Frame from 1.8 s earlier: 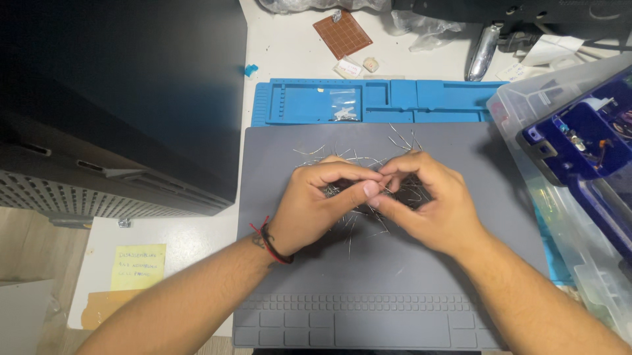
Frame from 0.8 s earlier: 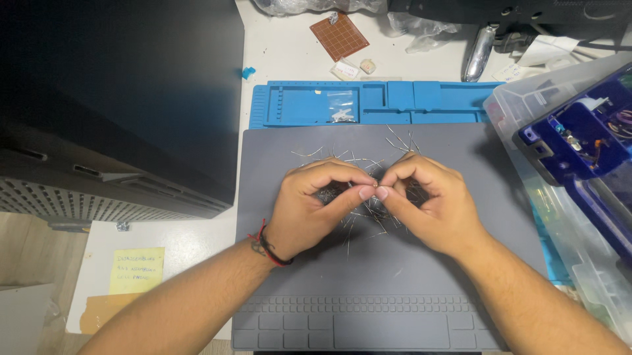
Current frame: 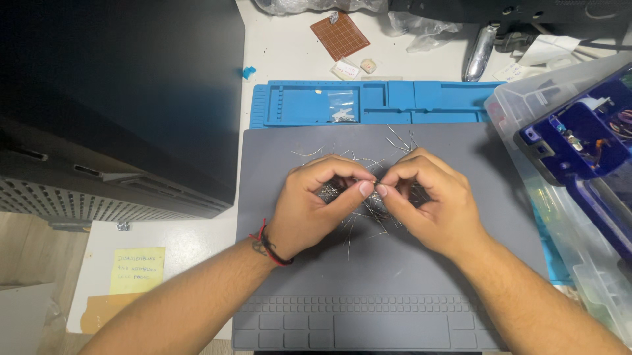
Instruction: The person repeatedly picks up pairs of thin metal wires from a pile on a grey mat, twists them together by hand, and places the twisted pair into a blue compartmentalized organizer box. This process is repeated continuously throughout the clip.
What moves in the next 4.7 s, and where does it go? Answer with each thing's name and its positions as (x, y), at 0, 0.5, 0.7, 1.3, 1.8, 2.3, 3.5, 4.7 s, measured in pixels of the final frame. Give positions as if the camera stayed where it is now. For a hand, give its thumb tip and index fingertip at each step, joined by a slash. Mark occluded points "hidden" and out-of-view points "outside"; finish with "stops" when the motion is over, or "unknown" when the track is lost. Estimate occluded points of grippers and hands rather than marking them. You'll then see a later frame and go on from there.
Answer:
thin silver wire pair: (376, 183) (375, 183) (373, 181) (350, 168) (369, 173) (375, 181) (378, 186) (379, 184)
left hand: (369, 184)/(372, 178) (366, 182)/(371, 180) (363, 180)/(368, 180) (340, 161)/(341, 159) (360, 172)/(356, 165) (369, 185)/(368, 179) (371, 188)/(371, 183) (370, 187)/(371, 185)
right hand: (380, 186)/(385, 184) (382, 183)/(386, 183) (382, 182)/(386, 184) (369, 207)/(366, 189) (380, 181)/(380, 169) (378, 186)/(386, 170) (385, 185)/(399, 146) (384, 183)/(387, 177)

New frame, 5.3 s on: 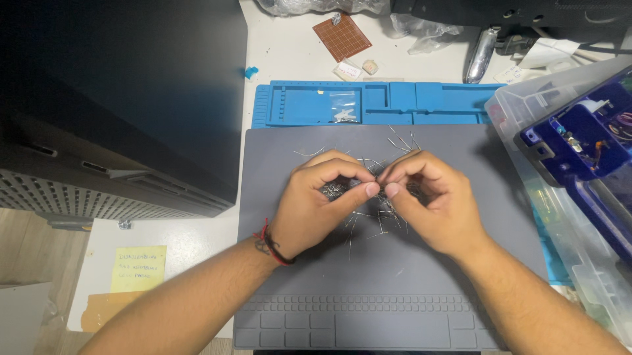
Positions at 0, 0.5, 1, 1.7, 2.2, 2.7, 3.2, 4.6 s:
thin silver wire pair: (381, 184) (377, 185) (390, 191) outside hidden hidden hidden hidden
thin silver wire pair: hidden hidden hidden hidden hidden (365, 189) (380, 184) (378, 186)
left hand: (375, 185)/(373, 182) (374, 189)/(373, 183) (378, 203)/(381, 188) (368, 192)/(375, 191) (354, 181)/(352, 141) (356, 183)/(366, 145) (373, 190)/(378, 176) (370, 189)/(377, 187)
right hand: (384, 185)/(387, 180) (379, 188)/(387, 173) (400, 192)/(398, 189) outside (420, 222)/(418, 183) (371, 196)/(374, 197) (389, 183)/(388, 165) (381, 193)/(383, 173)

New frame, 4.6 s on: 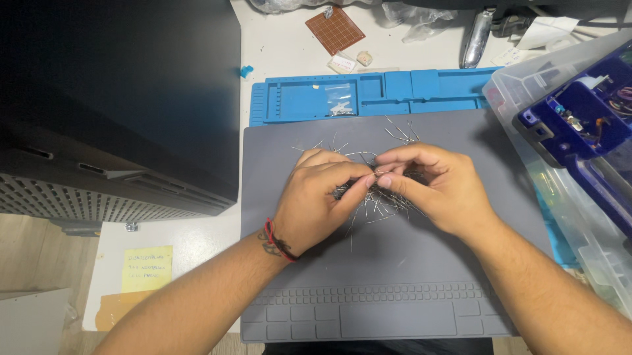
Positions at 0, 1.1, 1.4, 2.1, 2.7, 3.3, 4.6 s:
thin silver wire pair: (376, 176) (387, 169) (380, 171) (377, 177) (382, 178) (381, 181) (388, 186)
left hand: (369, 179)/(375, 177) (350, 166)/(368, 158) (365, 174)/(373, 168) (367, 177)/(375, 175) (370, 180)/(373, 177) (370, 181)/(374, 182) (372, 186)/(382, 186)
right hand: (380, 183)/(382, 163) (394, 168)/(399, 169) (390, 171)/(395, 169) (384, 174)/(384, 172) (381, 176)/(394, 177) (381, 179)/(391, 178) (383, 190)/(408, 190)

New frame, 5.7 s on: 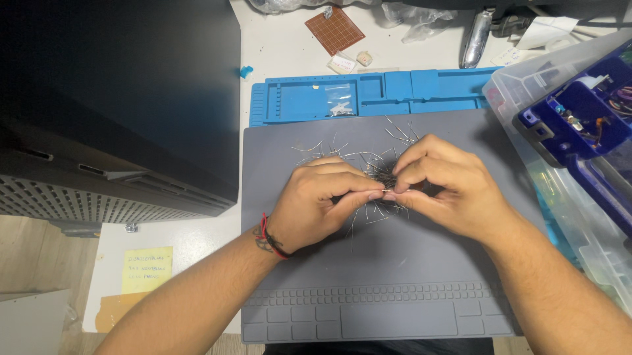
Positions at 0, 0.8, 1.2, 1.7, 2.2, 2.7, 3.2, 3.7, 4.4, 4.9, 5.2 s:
thin silver wire pair: (388, 190) (384, 187) (384, 184) (385, 186) (402, 180) (389, 200) (380, 194) (383, 185) (385, 180) (387, 178) (389, 176)
left hand: (377, 190)/(386, 189) (375, 190)/(383, 191) (374, 188)/(381, 187) (373, 187)/(382, 187) (375, 188)/(382, 182) (388, 216)/(391, 213) (384, 221)/(385, 220) (379, 188)/(378, 186) (373, 184)/(377, 183) (374, 187)/(381, 183) (375, 187)/(384, 180)
right hand: (385, 194)/(397, 192) (385, 189)/(391, 187) (385, 184)/(390, 183) (386, 188)/(389, 187) (397, 184)/(406, 181) (390, 196)/(388, 187) (383, 196)/(375, 188) (386, 185)/(384, 177) (393, 176)/(391, 173) (398, 171)/(397, 169) (400, 168)/(395, 166)

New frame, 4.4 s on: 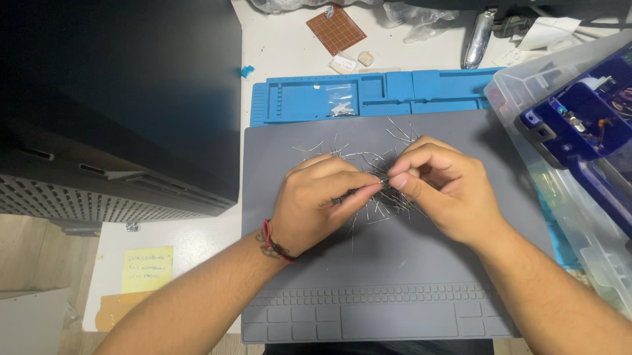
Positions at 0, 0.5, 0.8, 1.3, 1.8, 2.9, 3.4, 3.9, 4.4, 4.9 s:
thin silver wire pair: (385, 180) (387, 178) (390, 176) (382, 178) (385, 180) outside hidden hidden hidden hidden
left hand: (374, 184)/(378, 183) (374, 187)/(382, 183) (376, 187)/(384, 180) (378, 182)/(378, 178) (377, 184)/(382, 180) (364, 179)/(363, 187) (353, 169)/(358, 167) (346, 161)/(352, 152) (375, 211)/(396, 194) (367, 198)/(380, 198)
right hand: (393, 176)/(392, 174) (398, 172)/(397, 170) (401, 168)/(396, 166) (388, 177)/(386, 170) (392, 174)/(388, 171) outside outside (393, 210)/(389, 161) (419, 199)/(426, 184) (416, 194)/(423, 179)

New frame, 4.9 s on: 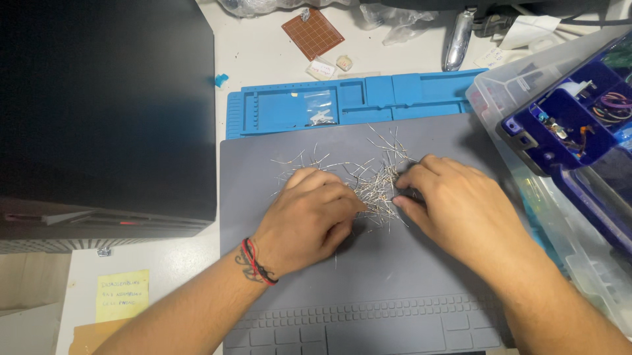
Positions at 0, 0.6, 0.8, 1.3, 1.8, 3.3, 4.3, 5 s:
thin silver wire pair: hidden (389, 191) (378, 188) (364, 195) (361, 199) (365, 207) (366, 207) (367, 212)
left hand: (348, 212)/(361, 212) (344, 204)/(357, 209) (347, 204)/(359, 199) (355, 201)/(355, 199) (351, 201)/(349, 200) (355, 212)/(359, 215) (354, 214)/(357, 215) (356, 217)/(360, 221)
right hand: (399, 203)/(407, 187) (401, 192)/(406, 190) (396, 187)/(401, 184) (377, 199)/(370, 185) (380, 194)/(377, 190) (372, 207)/(375, 201) (371, 217)/(386, 198) (376, 208)/(381, 204)

